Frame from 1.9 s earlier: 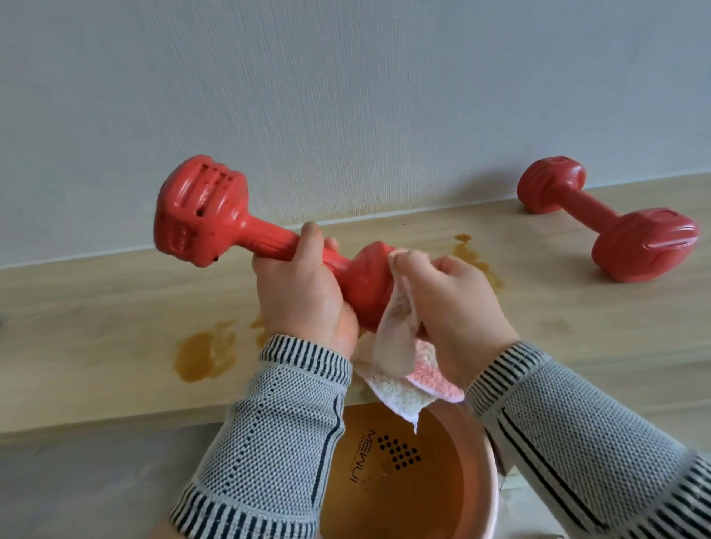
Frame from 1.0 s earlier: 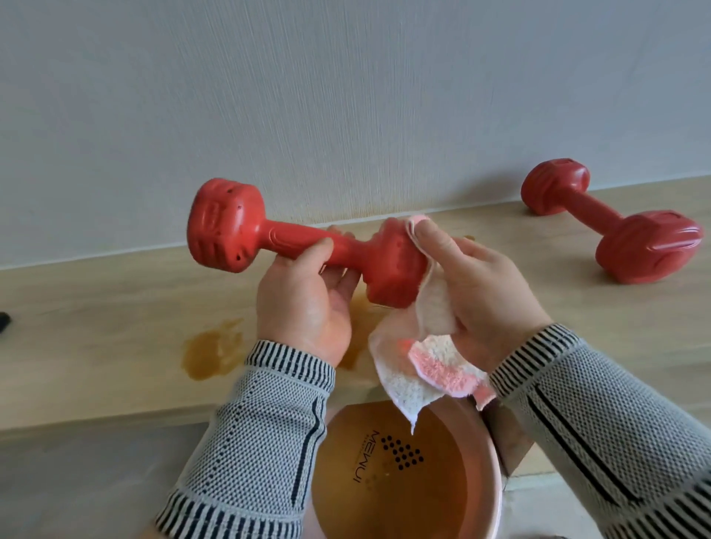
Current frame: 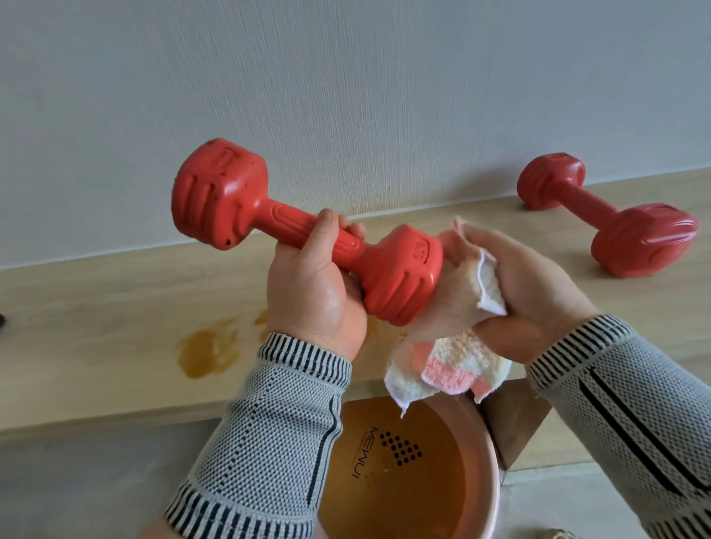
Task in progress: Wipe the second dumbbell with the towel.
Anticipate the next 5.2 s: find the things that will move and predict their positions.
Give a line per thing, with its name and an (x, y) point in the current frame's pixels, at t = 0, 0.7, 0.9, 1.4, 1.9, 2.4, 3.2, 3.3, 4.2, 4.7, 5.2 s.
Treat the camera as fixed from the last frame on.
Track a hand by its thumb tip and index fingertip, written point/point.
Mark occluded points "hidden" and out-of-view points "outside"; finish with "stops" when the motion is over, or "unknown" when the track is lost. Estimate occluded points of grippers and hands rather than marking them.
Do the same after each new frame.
red dumbbell: (310, 231) (344, 239) (373, 241) (312, 253) (351, 235) (356, 247) (327, 224) (337, 220) (354, 224) (351, 228) (358, 226)
pink and white towel: (453, 317) (435, 234) (479, 203) (464, 192) (482, 256) (419, 194) (385, 264) (398, 253) (484, 273) (478, 292) (482, 235)
left hand: (336, 212)/(333, 216) (372, 219)/(392, 231) (396, 222)/(402, 229) (345, 216)/(349, 227) (387, 220)/(381, 224) (359, 214)/(399, 210) (373, 213)/(367, 224) (375, 209)/(369, 222) (366, 187)/(360, 196) (373, 214)/(345, 190) (379, 205)/(376, 199)
right hand: (455, 224)/(436, 239) (394, 249)/(400, 198) (468, 191)/(452, 217) (438, 212)/(414, 179) (431, 212)/(411, 228) (393, 228)/(429, 152) (390, 286)/(374, 263) (403, 257)/(383, 250) (444, 199)/(414, 234) (450, 226)/(411, 244) (423, 219)/(441, 208)

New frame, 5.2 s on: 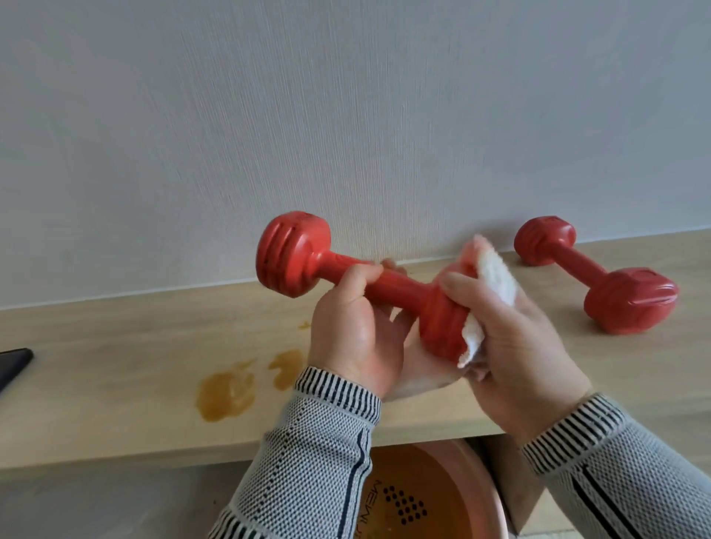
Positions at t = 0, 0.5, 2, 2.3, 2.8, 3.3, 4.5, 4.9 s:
red dumbbell: (372, 284) (429, 280) (363, 285) (348, 305) (347, 310) (315, 263) (320, 287) (287, 300)
pink and white towel: (480, 300) (466, 266) (447, 394) (409, 368) (402, 375) (437, 382) (451, 345) (430, 345)
left hand: (390, 267)/(389, 262) (443, 294)/(443, 298) (419, 277)/(402, 307) (374, 260)/(361, 288) (366, 258)/(351, 291) (321, 236)/(311, 211) (329, 228)/(324, 265) (261, 244)/(261, 272)
right hand: (430, 286)/(444, 273) (414, 300)/(459, 220) (398, 320)/(392, 335) (399, 348)/(379, 354) (390, 359)/(370, 368) (426, 333)/(416, 345) (432, 276)/(441, 284) (423, 299)/(397, 307)

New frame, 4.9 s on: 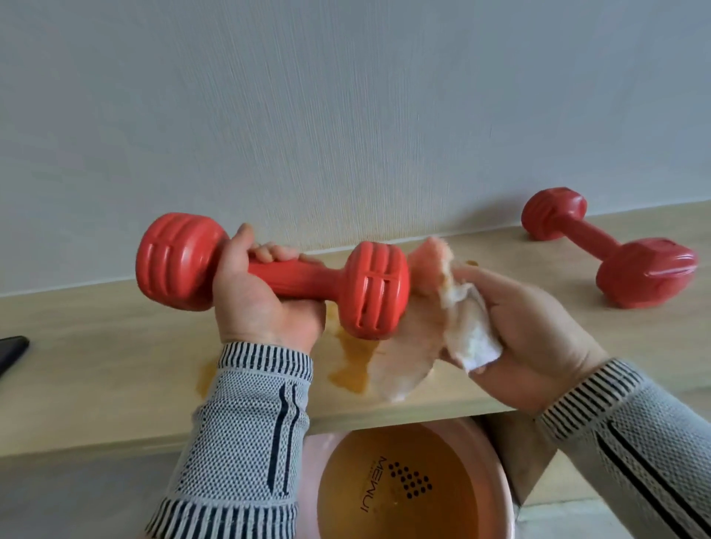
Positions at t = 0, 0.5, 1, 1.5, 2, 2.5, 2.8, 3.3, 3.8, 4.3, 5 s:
red dumbbell: (287, 279) (299, 280) (305, 280) (303, 285) (304, 275) (312, 272) (306, 272) (290, 273) (292, 276) (312, 270) (303, 267)
pink and white towel: (439, 322) (427, 340) (417, 336) (414, 330) (419, 329) (417, 337) (410, 334) (399, 346) (391, 351) (413, 342) (397, 351)
left hand: (256, 219)/(257, 249) (281, 217)/(287, 251) (296, 223)/(295, 251) (294, 230)/(294, 255) (303, 218)/(301, 248) (317, 218)/(309, 247) (310, 218)/(303, 243) (284, 222)/(280, 243) (286, 228)/(282, 249) (316, 219)/(310, 244) (304, 219)/(300, 242)
right hand: (431, 274)/(402, 284) (400, 319)/(399, 282) (409, 261)/(391, 301) (404, 286)/(397, 311) (413, 278)/(409, 296) (406, 288)/(401, 304) (402, 285)/(402, 304) (393, 329)/(371, 292) (378, 328)/(371, 328) (404, 286)/(399, 303) (389, 327)/(381, 326)

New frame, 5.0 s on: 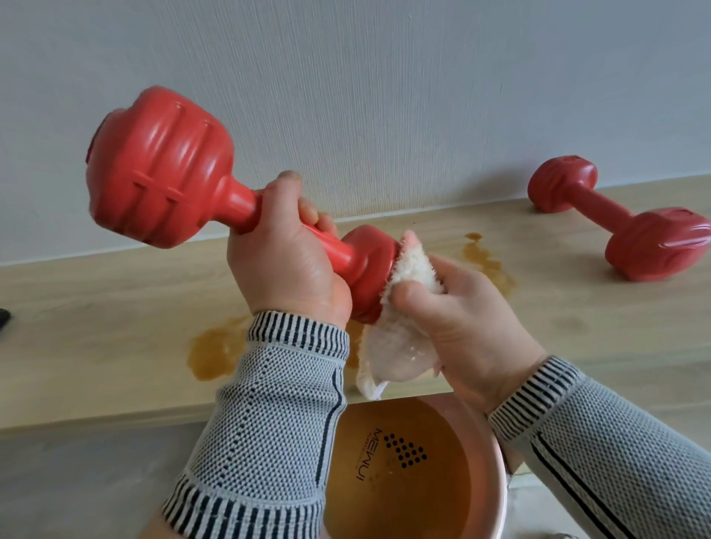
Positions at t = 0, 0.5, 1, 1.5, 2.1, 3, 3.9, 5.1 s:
red dumbbell: (298, 231) (274, 238) (279, 222) (299, 234) (261, 240) (292, 227) (294, 246) (283, 243)
pink and white towel: (400, 322) (400, 319) (416, 326) (412, 296) (401, 309) (414, 322) (390, 313) (398, 320)
left hand: (299, 177)/(294, 202) (276, 184)/(268, 208) (286, 166)/(291, 200) (290, 159)/(299, 199) (253, 195)/(245, 222) (304, 184)/(295, 213) (297, 199)/(296, 215) (285, 197)/(267, 217)
right hand: (392, 296)/(382, 296) (391, 284)/(379, 273) (414, 288)/(379, 285) (410, 249)/(395, 270) (405, 269)/(363, 230) (408, 298)/(370, 286) (379, 300)/(361, 286) (389, 300)/(357, 272)

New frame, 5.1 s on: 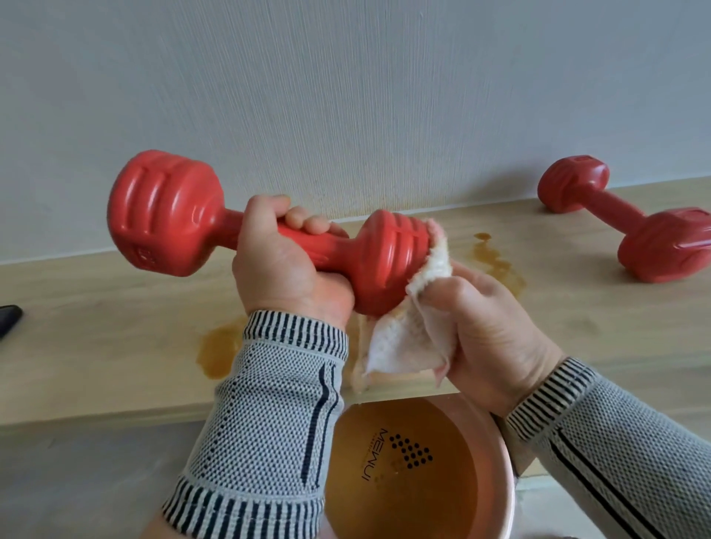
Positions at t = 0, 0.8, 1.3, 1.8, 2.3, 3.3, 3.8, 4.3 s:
red dumbbell: (295, 242) (300, 237) (300, 216) (301, 233) (307, 237) (298, 221) (298, 238) (269, 250)
pink and white towel: (411, 320) (402, 313) (413, 306) (425, 312) (405, 320) (417, 305) (414, 294) (451, 298)
left hand: (297, 197)/(281, 216) (302, 196)/(296, 211) (302, 160)/(308, 187) (309, 180)/(302, 208) (318, 190)/(311, 211) (302, 168)/(307, 198) (298, 185)/(293, 212) (265, 202)/(260, 222)
right hand: (403, 300)/(369, 271) (376, 306)/(378, 267) (399, 288)/(382, 252) (418, 282)/(400, 292) (397, 307)/(392, 297) (410, 281)/(387, 264) (408, 253)/(399, 286) (458, 232)/(442, 257)

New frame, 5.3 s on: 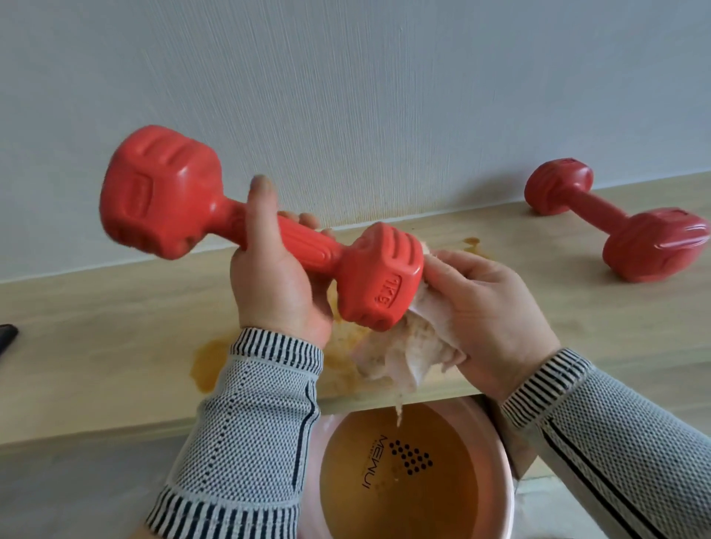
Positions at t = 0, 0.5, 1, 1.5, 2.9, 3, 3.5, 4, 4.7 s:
red dumbbell: (286, 237) (280, 263) (282, 267) (288, 264) (291, 263) (297, 264) (288, 273) (283, 259) (284, 263)
pink and white towel: (413, 339) (404, 313) (392, 320) (400, 315) (416, 307) (387, 314) (390, 323) (410, 354) (370, 284)
left hand: (268, 179)/(295, 216) (287, 212)/(279, 233) (289, 218)/(279, 235) (298, 220)/(290, 231) (306, 222)/(291, 236) (310, 225)/(296, 236) (302, 236)/(286, 249) (284, 209)/(280, 235) (294, 219)/(286, 237)
right hand: (410, 259)/(397, 276) (398, 287)/(383, 277) (383, 289)/(374, 282) (397, 281)/(384, 276) (418, 278)/(406, 273) (387, 301)/(378, 296) (382, 298)/(373, 298) (396, 289)/(374, 294) (386, 293)/(358, 280)

